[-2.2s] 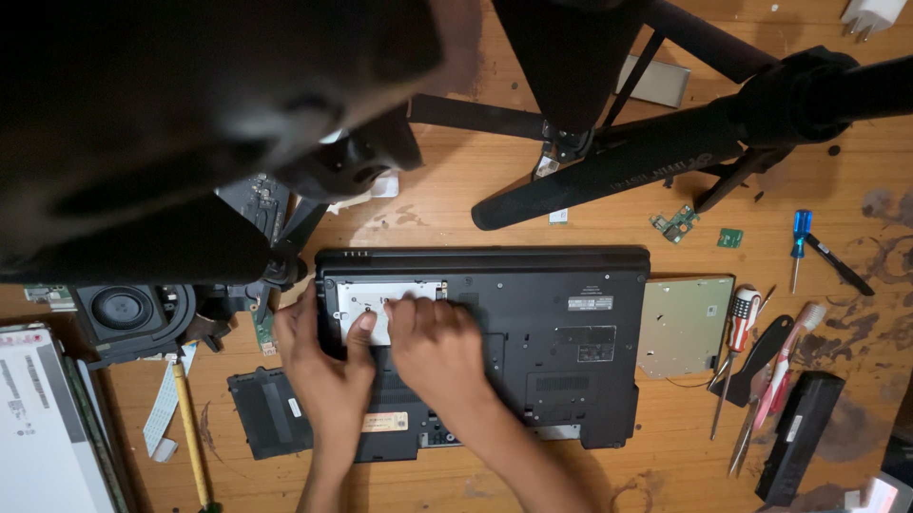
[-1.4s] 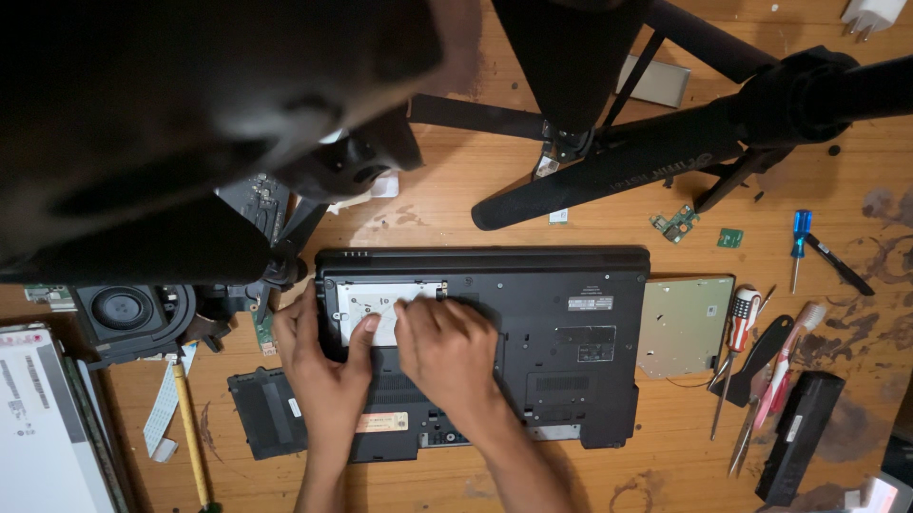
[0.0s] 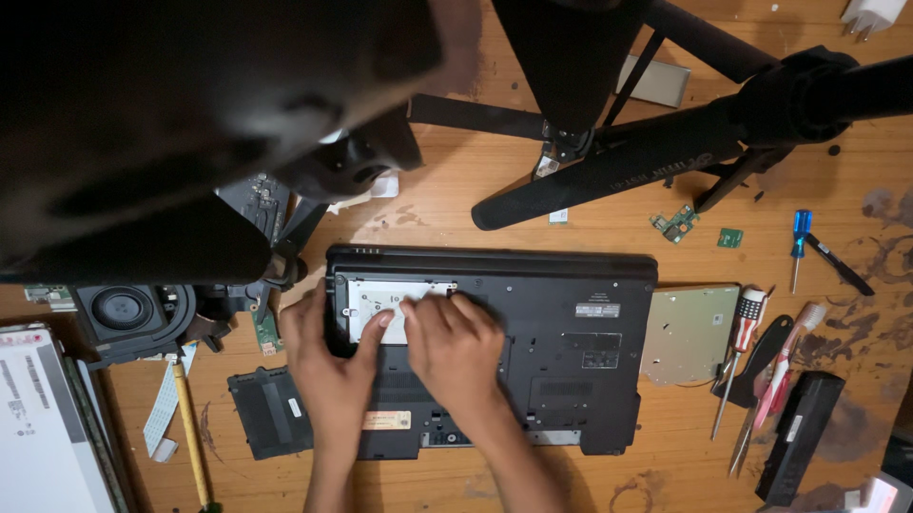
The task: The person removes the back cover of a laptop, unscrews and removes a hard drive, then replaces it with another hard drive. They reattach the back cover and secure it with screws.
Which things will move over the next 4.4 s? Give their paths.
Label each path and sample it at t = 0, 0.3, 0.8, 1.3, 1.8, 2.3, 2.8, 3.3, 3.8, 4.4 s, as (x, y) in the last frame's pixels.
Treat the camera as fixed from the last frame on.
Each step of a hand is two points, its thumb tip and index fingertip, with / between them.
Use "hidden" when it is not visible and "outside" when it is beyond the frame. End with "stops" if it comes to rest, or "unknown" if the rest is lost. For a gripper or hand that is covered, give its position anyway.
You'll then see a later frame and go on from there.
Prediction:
silver laptop hard drive: (398, 311) (397, 312) (453, 353) (570, 321) (541, 325) (533, 348) (535, 349) (489, 365) (401, 324) (394, 317)
black laptop: (505, 352) (508, 352) (543, 352) (468, 356) stops
left hand: (390, 317)/(327, 282) (383, 315)/(324, 279) (304, 369)/(324, 282) (327, 334)/(322, 287) (327, 333)/(325, 301) (325, 327)/(322, 308) (327, 328)/(324, 308) (327, 328)/(324, 310) (326, 331)/(319, 306) (371, 350)/(342, 315)
right hand: (409, 301)/(420, 317) (413, 303)/(424, 323) (479, 322)/(473, 316) (573, 304)/(531, 327) (583, 314)/(520, 309) (557, 333)/(513, 321) (557, 340)/(515, 338) (476, 328)/(472, 343) (417, 317)/(437, 344) (404, 315)/(418, 321)

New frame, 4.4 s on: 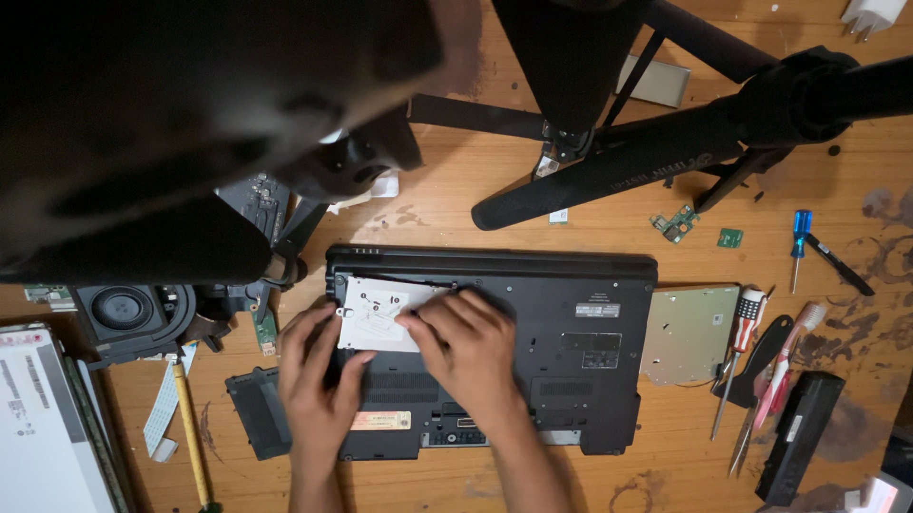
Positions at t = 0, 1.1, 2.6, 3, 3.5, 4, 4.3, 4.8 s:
left hand: (370, 350)/(341, 315) (362, 356)/(347, 330) (352, 351)/(343, 328) (353, 350)/(345, 327) (361, 355)/(345, 334) (358, 332)/(330, 308) (375, 309)/(323, 278) (380, 320)/(324, 283)
right hand: (402, 315)/(417, 321) (415, 319)/(428, 323) (406, 324)/(454, 329) (405, 325)/(446, 328) (416, 334)/(449, 325) (405, 332)/(447, 322) (405, 318)/(443, 316) (398, 309)/(438, 318)

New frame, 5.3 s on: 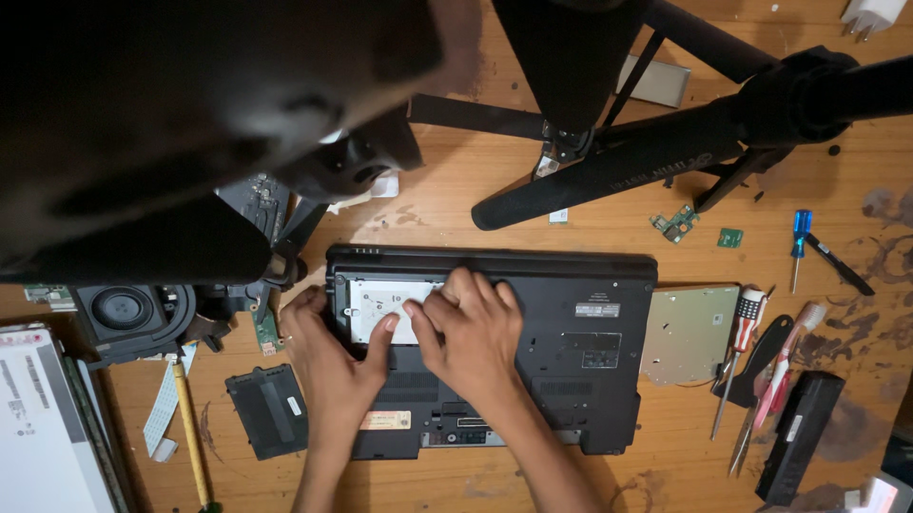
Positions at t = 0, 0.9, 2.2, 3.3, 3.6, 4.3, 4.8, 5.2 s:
black vented drive bay cover: (270, 412) (270, 412) (270, 412) (270, 412) (270, 411) (261, 424) (399, 500) (452, 478)
left hand: (395, 320)/(324, 297) (409, 331)/(345, 317) (446, 313)/(432, 331) (441, 399)/(419, 386) (283, 442)/(252, 440) (291, 437)/(242, 423) outside/(423, 510) (495, 493)/(492, 496)
right hand: (408, 306)/(430, 314) (489, 303)/(484, 333) (474, 314)/(472, 333) (584, 353)/(607, 333) (595, 354)/(619, 337) (665, 367)/(681, 362) (648, 393)/(656, 381) (558, 502)/(560, 491)

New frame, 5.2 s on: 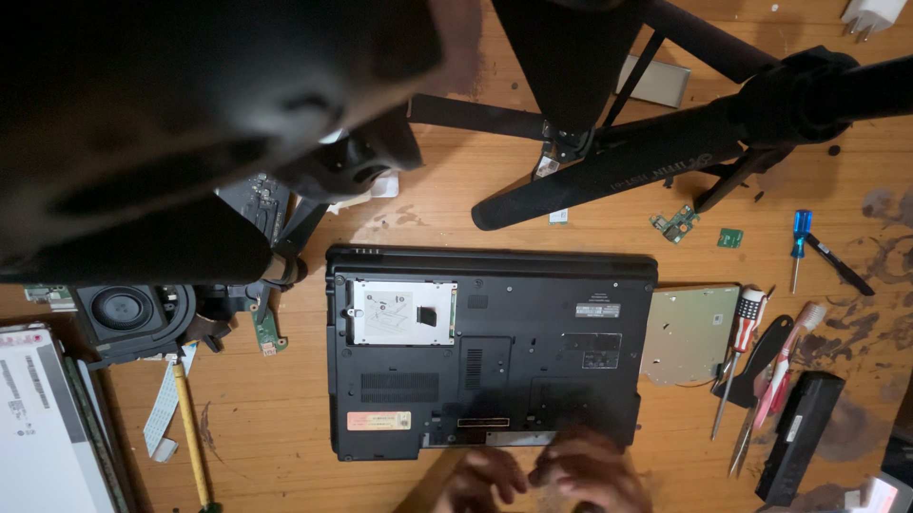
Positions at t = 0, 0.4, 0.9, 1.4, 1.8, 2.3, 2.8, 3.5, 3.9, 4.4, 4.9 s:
black vented drive bay cover: (457, 480) (511, 458) (402, 310) (399, 311) (399, 314) (400, 314) (400, 313) (394, 315) stops
left hand: (498, 495)/(495, 498) (499, 474)/(492, 454) (335, 350)/(322, 334) (349, 348)/(345, 325) (347, 349)/(348, 331) (344, 348)/(336, 327) (346, 345)/(333, 316) (346, 347)/(333, 316) (343, 345)/(334, 317) (363, 341)/(356, 313) (368, 343)/(356, 310)
right hand: (561, 504)/(562, 493) (553, 465)/(574, 440) (435, 319)/(432, 281) (433, 315)/(432, 277) (432, 309)/(433, 274) (427, 309)/(434, 280) (419, 307)/(435, 277) (384, 345)/(403, 284) (380, 339)/(402, 273) (375, 358)/(399, 267) (395, 357)/(400, 283)

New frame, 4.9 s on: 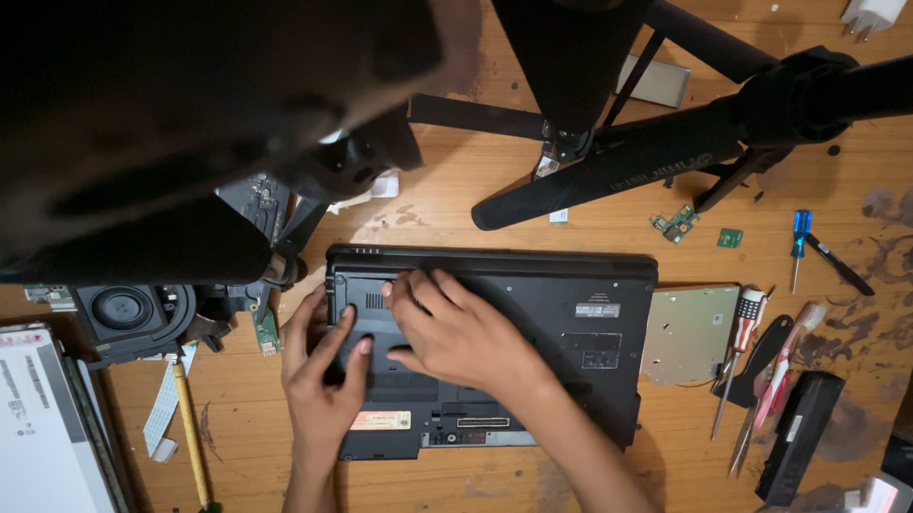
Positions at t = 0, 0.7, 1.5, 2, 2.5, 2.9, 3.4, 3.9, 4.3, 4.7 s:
left hand: (365, 342)/(354, 309) (378, 343)/(359, 295) (373, 351)/(366, 299) (373, 350)/(363, 292) (377, 354)/(371, 284) (375, 350)/(363, 279) (372, 348)/(364, 293) (368, 341)/(357, 314) (364, 336)/(357, 319) (369, 347)/(329, 313)
right hand: (393, 356)/(397, 282) (395, 351)/(378, 300) (416, 353)/(400, 295) (450, 344)/(395, 280) (427, 341)/(405, 294) (414, 354)/(433, 283) (388, 363)/(404, 289) (372, 359)/(362, 276) (335, 306)/(337, 282) (336, 289)/(359, 263)

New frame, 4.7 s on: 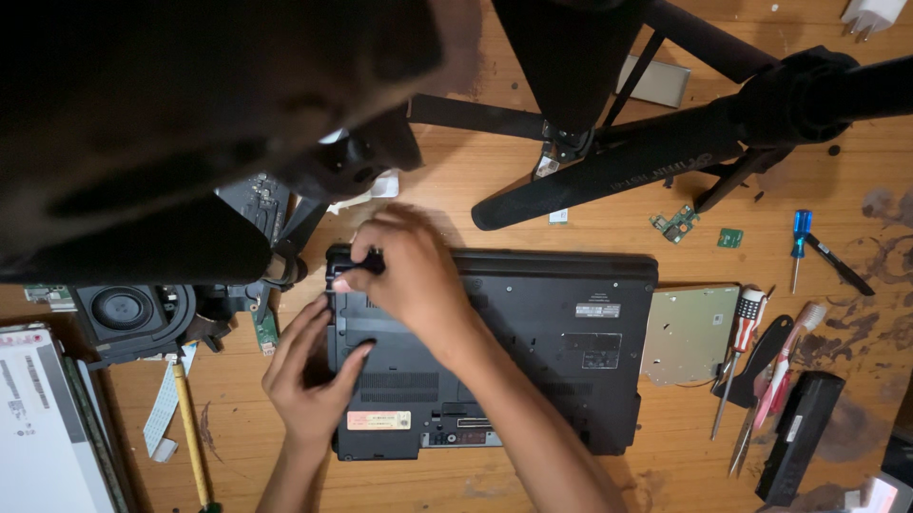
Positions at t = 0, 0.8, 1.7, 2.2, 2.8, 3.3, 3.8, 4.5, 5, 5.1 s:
screwdriver with red and white handle: (742, 339) (742, 339) (742, 339) (742, 339) (742, 339) (742, 339) (742, 339) (632, 393) (545, 435) (517, 433)
left hand: (370, 347)/(330, 313) (348, 337)/(332, 311) (344, 338)/(335, 310) (345, 338)/(335, 313) (337, 333)/(335, 311) stops
right hand: (337, 288)/(360, 263) (409, 359)/(413, 293) (407, 360)/(399, 305) (403, 344)/(407, 328) (426, 315)/(441, 263) (637, 359)/(626, 351) (739, 408)/(752, 410) (813, 482)/(814, 462) (542, 442)/(517, 403) (522, 406)/(494, 384)

